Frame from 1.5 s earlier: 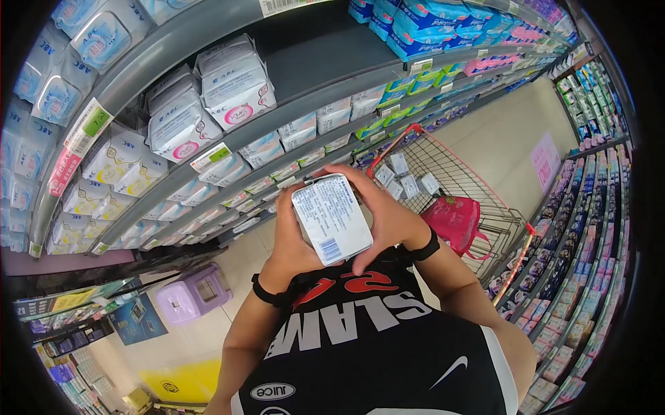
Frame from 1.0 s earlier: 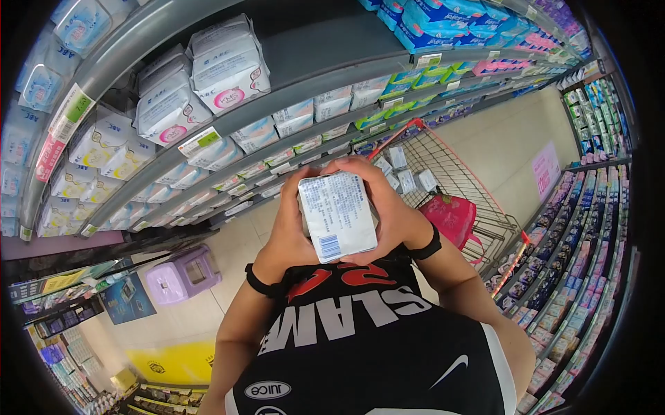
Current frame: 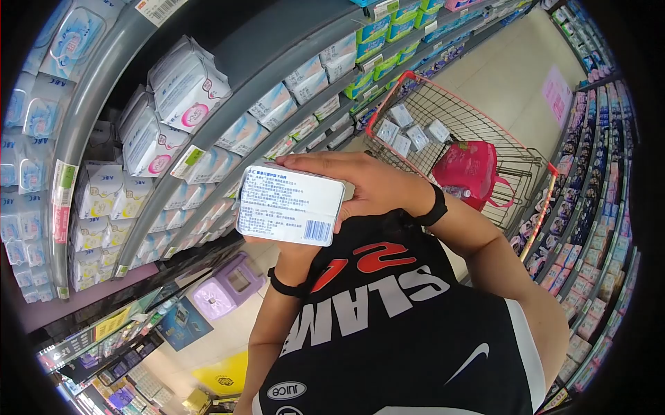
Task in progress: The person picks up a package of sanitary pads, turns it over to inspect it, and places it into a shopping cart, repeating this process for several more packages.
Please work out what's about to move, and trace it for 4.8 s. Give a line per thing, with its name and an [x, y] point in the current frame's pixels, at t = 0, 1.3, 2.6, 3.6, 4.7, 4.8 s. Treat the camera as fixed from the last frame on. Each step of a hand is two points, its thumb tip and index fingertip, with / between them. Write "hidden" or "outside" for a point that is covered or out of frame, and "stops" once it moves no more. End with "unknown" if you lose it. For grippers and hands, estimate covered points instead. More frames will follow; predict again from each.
white and pink sanitary pad pack: [291, 205] [303, 194] [295, 180] [333, 160] [396, 124] [403, 130]
left hand: [337, 217]/[306, 185] [302, 216]/[242, 191] [341, 224]/[245, 159] [300, 183]/[290, 143] [417, 144]/[383, 96] [426, 143]/[395, 96]
right hand: [331, 234]/[287, 164] [352, 207]/[308, 151] [338, 210]/[300, 138] [364, 174]/[361, 115] [399, 146]/[388, 133] [406, 159]/[390, 144]

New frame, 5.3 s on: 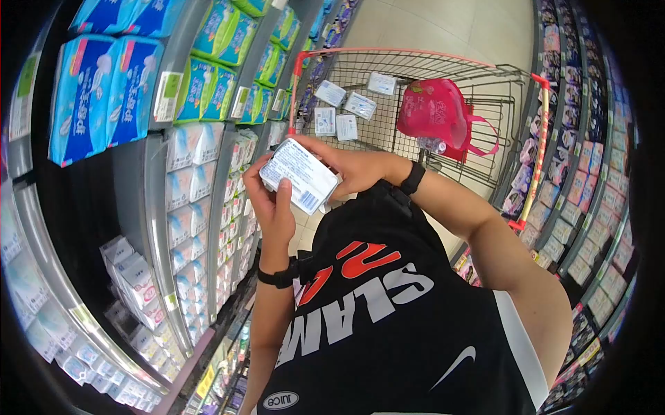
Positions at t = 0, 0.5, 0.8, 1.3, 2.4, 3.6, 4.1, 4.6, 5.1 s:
white and pink sanitary pad pack: [300, 175] [384, 130] [400, 146] hidden hidden hidden hidden [335, 211] [335, 211]
white and pink sanitary pad pack: [135, 281] [135, 281] [135, 281] [135, 281] [139, 284] [219, 327] [215, 329] [214, 322] [211, 313]
left hand: [285, 178]/[267, 161] [331, 184]/[316, 161] [319, 226]/[308, 206] [290, 258]/[278, 240] [263, 295]/[252, 283] [241, 349]/[183, 348] [235, 344]/[188, 366] [234, 327]/[192, 358] [229, 324]/[184, 335]
right hand: [324, 203]/[291, 136] [385, 132]/[383, 131] [398, 140]/[401, 143] [312, 132]/[311, 132] [153, 299]/[128, 304] [241, 348]/[185, 319] [226, 327]/[186, 324] [225, 318]/[187, 319] [232, 325]/[193, 306]

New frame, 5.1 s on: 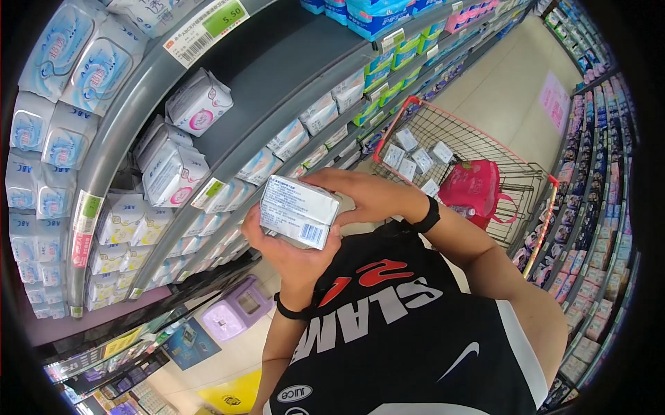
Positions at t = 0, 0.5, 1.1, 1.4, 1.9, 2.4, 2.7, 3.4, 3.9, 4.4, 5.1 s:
white and pink sanitary pad pack: [299, 212] [309, 209] [312, 200] [306, 201] [307, 200] [313, 198] [315, 196] [319, 199] [324, 189] [327, 194] [328, 188]
left hand: [333, 225]/[259, 208] [346, 227]/[279, 220] [346, 227]/[284, 219] [344, 228]/[278, 219] [346, 228]/[283, 213] [350, 226]/[287, 207] [351, 224]/[286, 207] [352, 225]/[287, 205] [318, 216]/[290, 201] [293, 228]/[283, 188] [352, 205]/[305, 170]
right hand: [334, 229]/[301, 181] [346, 213]/[309, 175] [352, 205]/[318, 171] [348, 208]/[317, 174] [354, 209]/[323, 174] [356, 207]/[327, 172] [356, 204]/[328, 171] [358, 219]/[338, 178] [358, 207]/[340, 158] [368, 187]/[340, 165] [368, 212]/[352, 158]

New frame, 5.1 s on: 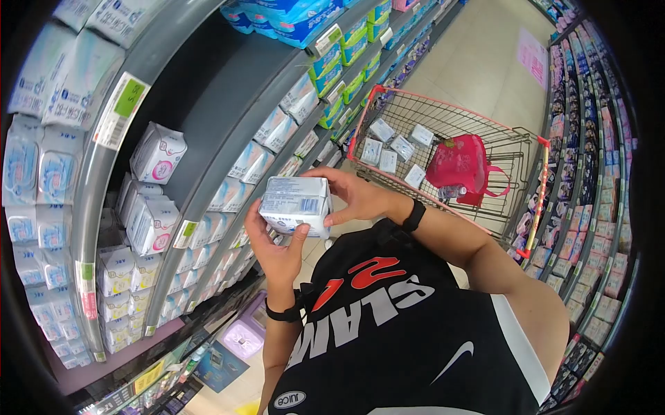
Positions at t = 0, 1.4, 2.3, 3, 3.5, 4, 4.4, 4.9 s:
white and pink sanitary pad pack: [296, 204] [395, 123] stops
white and pink sanitary pad pack: [158, 154] [158, 154] [158, 154] [166, 152] [267, 179] [323, 230] [284, 234] [271, 255]
left hand: [308, 225]/[258, 200] [388, 209]/[382, 193] [325, 257]/[316, 246] [297, 280]/[287, 272] [292, 259]/[280, 252] [332, 257]/[272, 224] [316, 256]/[247, 234] [303, 258]/[235, 271]
right hand: [325, 229]/[302, 177] [422, 132]/[416, 132] [221, 144]/[221, 132] [166, 167]/[150, 137] [276, 175]/[257, 152] [309, 195]/[300, 212] [312, 223]/[287, 205] [296, 251]/[264, 221]

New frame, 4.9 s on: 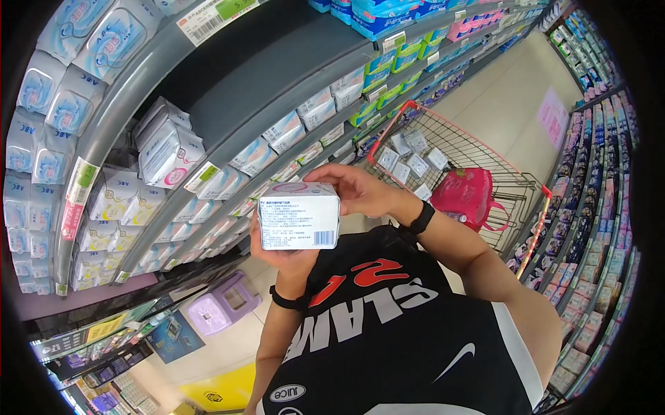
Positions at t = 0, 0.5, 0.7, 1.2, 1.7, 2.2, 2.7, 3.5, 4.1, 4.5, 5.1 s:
white and pink sanitary pad pack: [298, 216] [308, 210] [311, 207] [309, 205] [305, 195] [327, 182] [315, 194] [378, 179] [408, 166] [418, 164] [446, 198]
left hand: [328, 228]/[258, 221] [321, 222]/[269, 221] [324, 221]/[273, 216] [322, 220]/[273, 214] [323, 219]/[269, 200] [332, 226]/[296, 190] [342, 223]/[283, 181] [400, 202]/[342, 146] [418, 161]/[400, 137] [418, 154]/[413, 165] [431, 200]/[427, 189]
right hand: [336, 212]/[305, 178] [345, 194]/[316, 171] [347, 192]/[319, 168] [340, 186]/[319, 167] [336, 185]/[321, 169] [353, 162]/[335, 146] [349, 181]/[334, 161] [404, 169]/[389, 149] [434, 164]/[420, 146] [444, 176]/[423, 160] [451, 194]/[442, 201]

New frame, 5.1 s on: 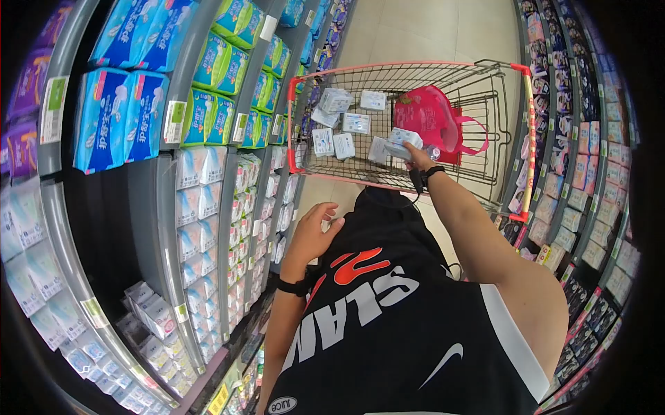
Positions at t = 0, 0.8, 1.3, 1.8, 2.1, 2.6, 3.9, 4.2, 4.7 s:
white and pink sanitary pad pack: [139, 297] [139, 297] [139, 297] [145, 295] [147, 283] [142, 293] [224, 316] [236, 334] [221, 330]
left hand: [342, 221]/[336, 206] [294, 269]/[286, 257] [268, 304]/[264, 295] [265, 320]/[262, 312] [265, 322]/[262, 314] [263, 315]/[250, 305] [232, 326]/[211, 301] [265, 349]/[210, 313] [248, 338]/[201, 322]
right hand: [402, 139]/[401, 148] [282, 175]/[283, 176] [162, 305]/[159, 303] [130, 285]/[139, 284] [130, 266]/[138, 269] [141, 278]/[155, 282] [256, 340]/[196, 300] [266, 355]/[214, 323] [245, 344]/[205, 330]

